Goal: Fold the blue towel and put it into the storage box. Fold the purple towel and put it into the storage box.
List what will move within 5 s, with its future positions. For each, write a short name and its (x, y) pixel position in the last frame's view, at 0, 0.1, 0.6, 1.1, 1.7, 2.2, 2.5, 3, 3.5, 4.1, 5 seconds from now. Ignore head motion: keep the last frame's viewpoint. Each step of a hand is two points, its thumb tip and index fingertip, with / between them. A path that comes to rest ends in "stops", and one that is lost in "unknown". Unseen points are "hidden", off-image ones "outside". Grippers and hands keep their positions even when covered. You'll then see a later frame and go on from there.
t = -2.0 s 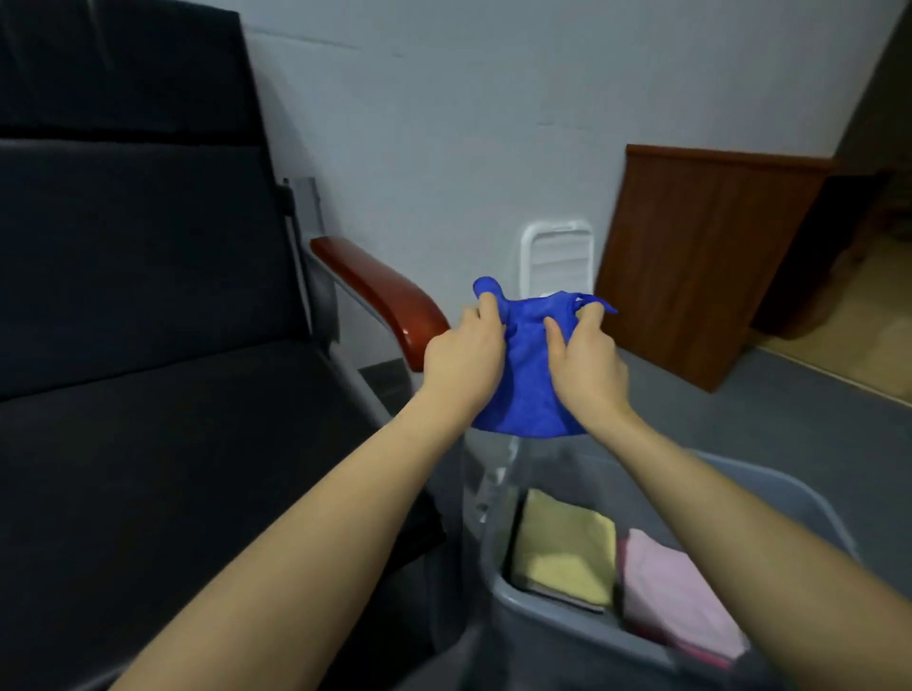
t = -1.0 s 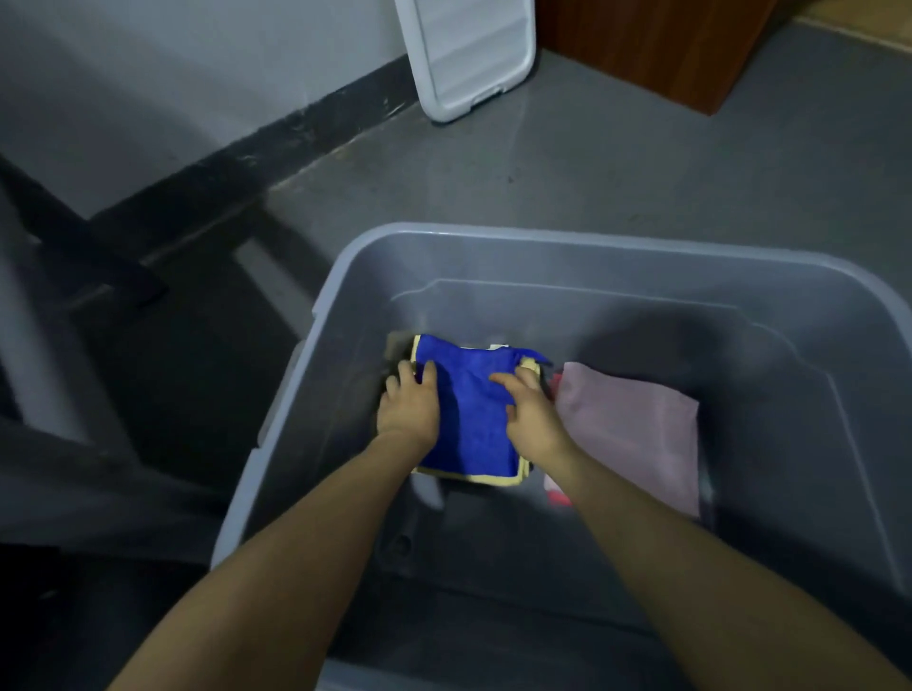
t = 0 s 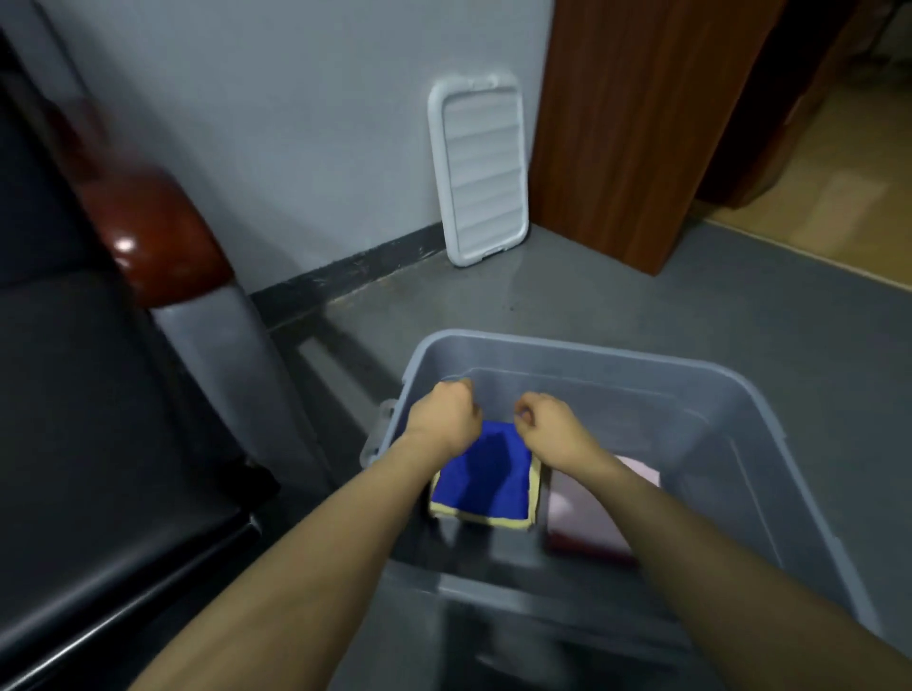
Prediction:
left hand: (468, 401)/(463, 399) (458, 366)/(452, 367) (120, 199)/(139, 214) outside outside unknown
right hand: (521, 420)/(516, 419) (513, 395)/(507, 393) (264, 253)/(258, 254) outside outside outside unknown

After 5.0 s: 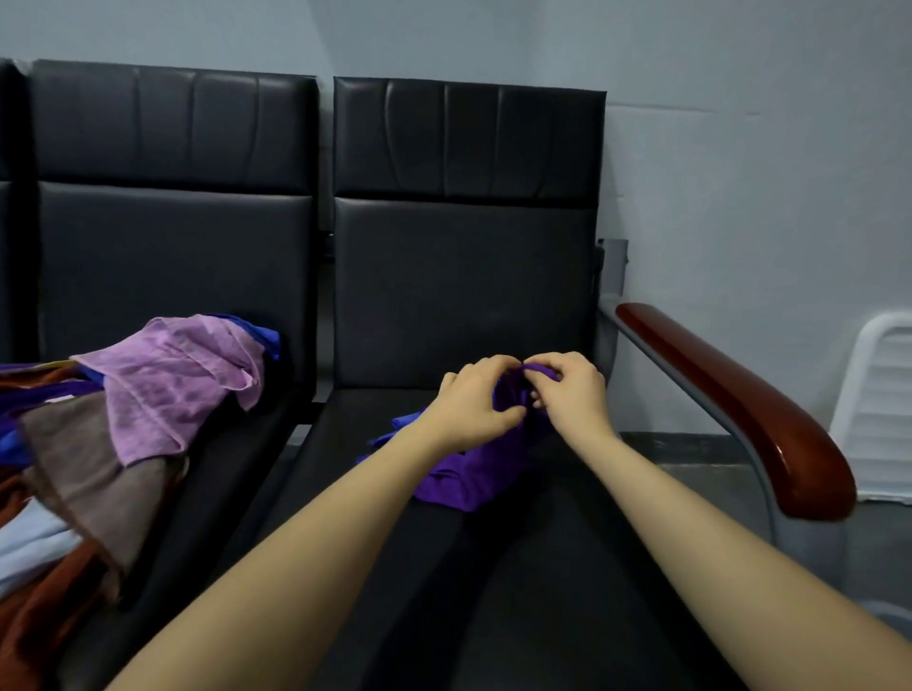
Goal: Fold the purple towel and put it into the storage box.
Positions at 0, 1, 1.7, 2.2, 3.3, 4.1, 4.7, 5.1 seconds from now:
dark purple towel: (484, 463) (486, 404) (505, 387) (525, 421) (509, 456) (490, 558) (478, 547) (458, 548)
left hand: (518, 401)/(518, 361) (513, 315)/(462, 311) (343, 292)/(351, 292) (349, 212)/(356, 212) (364, 333)/(354, 353) (377, 481)/(370, 484) (389, 509)/(339, 485) (367, 516)/(349, 502)
right hand: (530, 367)/(522, 363) (617, 292)/(589, 302) (693, 313)/(683, 300) (751, 236)/(724, 225) (705, 354)/(681, 374) (621, 486)/(617, 474) (511, 500)/(502, 481) (473, 547)/(473, 498)

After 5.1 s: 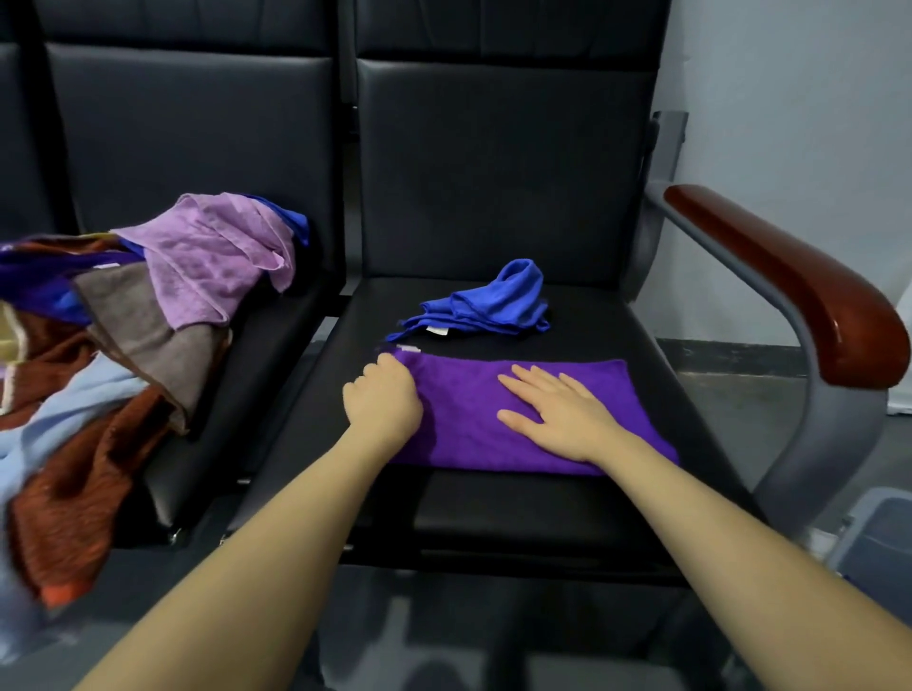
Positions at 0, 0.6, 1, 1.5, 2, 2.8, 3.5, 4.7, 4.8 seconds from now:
dark purple towel: (484, 415) (484, 415) (540, 416) (516, 407) (582, 375) outside (840, 668) (843, 676) (843, 676)
left hand: (399, 382)/(382, 370) (474, 325)/(466, 340) (518, 372)/(495, 351) (482, 387)/(441, 382) (547, 334)/(521, 321) outside (844, 603)/(837, 591) outside outside
right hand: (499, 412)/(500, 373) (504, 371)/(501, 368) (576, 361)/(575, 391) (541, 384)/(599, 384) (617, 346)/(652, 349) outside outside outside outside

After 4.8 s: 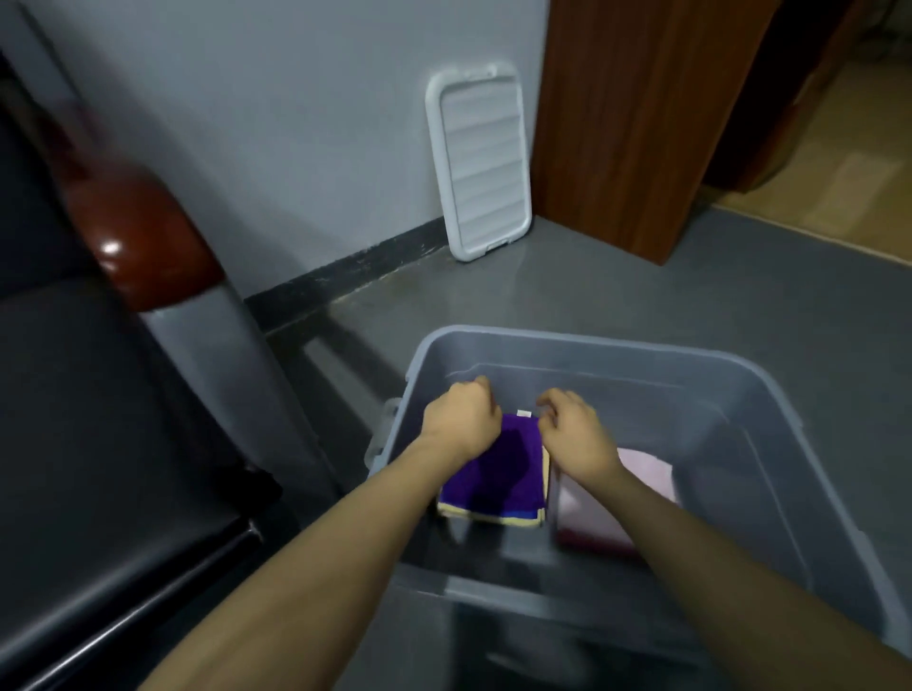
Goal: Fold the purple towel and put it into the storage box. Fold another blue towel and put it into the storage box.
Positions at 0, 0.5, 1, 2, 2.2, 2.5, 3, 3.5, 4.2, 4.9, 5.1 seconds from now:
left hand: (486, 397)/(482, 396) (254, 236)/(268, 246) outside outside outside outside outside unknown
right hand: (545, 413)/(537, 405) (381, 277)/(368, 265) outside outside outside outside outside outside outside outside outside

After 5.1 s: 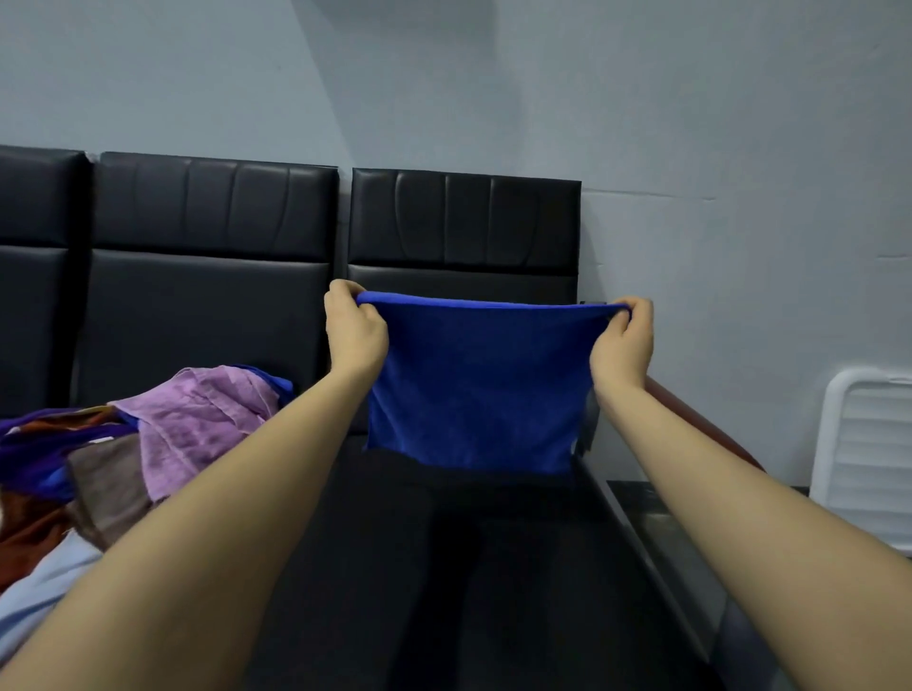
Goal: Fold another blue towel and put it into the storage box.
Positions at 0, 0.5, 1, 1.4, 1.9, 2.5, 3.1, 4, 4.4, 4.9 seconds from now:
blue towel: (482, 385) (487, 496) (473, 561) (467, 551) (456, 556) (521, 569) (503, 560) outside outside outside
left hand: (359, 309)/(367, 294) (355, 403)/(359, 420) (381, 510)/(375, 524) (385, 508)/(348, 500) (388, 504)/(371, 493) (496, 510)/(469, 500) (459, 530)/(441, 527) outside/(863, 462) outside outside
right hand: (628, 313)/(611, 309) (630, 412)/(608, 417) (574, 507)/(571, 508) (501, 513)/(502, 501) (469, 549)/(478, 514) (547, 528)/(564, 547) (528, 532)/(558, 526) outside outside outside

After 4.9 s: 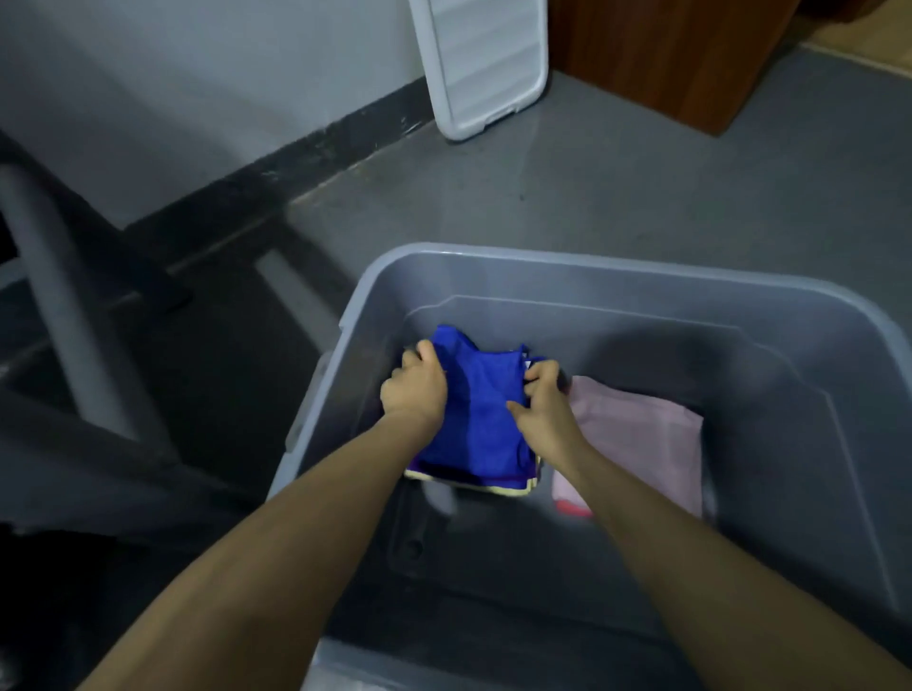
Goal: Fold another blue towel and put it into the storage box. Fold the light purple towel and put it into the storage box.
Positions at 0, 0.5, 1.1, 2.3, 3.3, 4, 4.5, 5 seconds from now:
blue towel: (477, 410) (482, 408) (444, 470) hidden hidden hidden hidden hidden
left hand: (434, 365)/(418, 347) (455, 422)/(456, 387) (381, 299)/(384, 300) unknown
right hand: (514, 407)/(526, 383) (519, 418)/(515, 378) (497, 319)/(480, 302) unknown

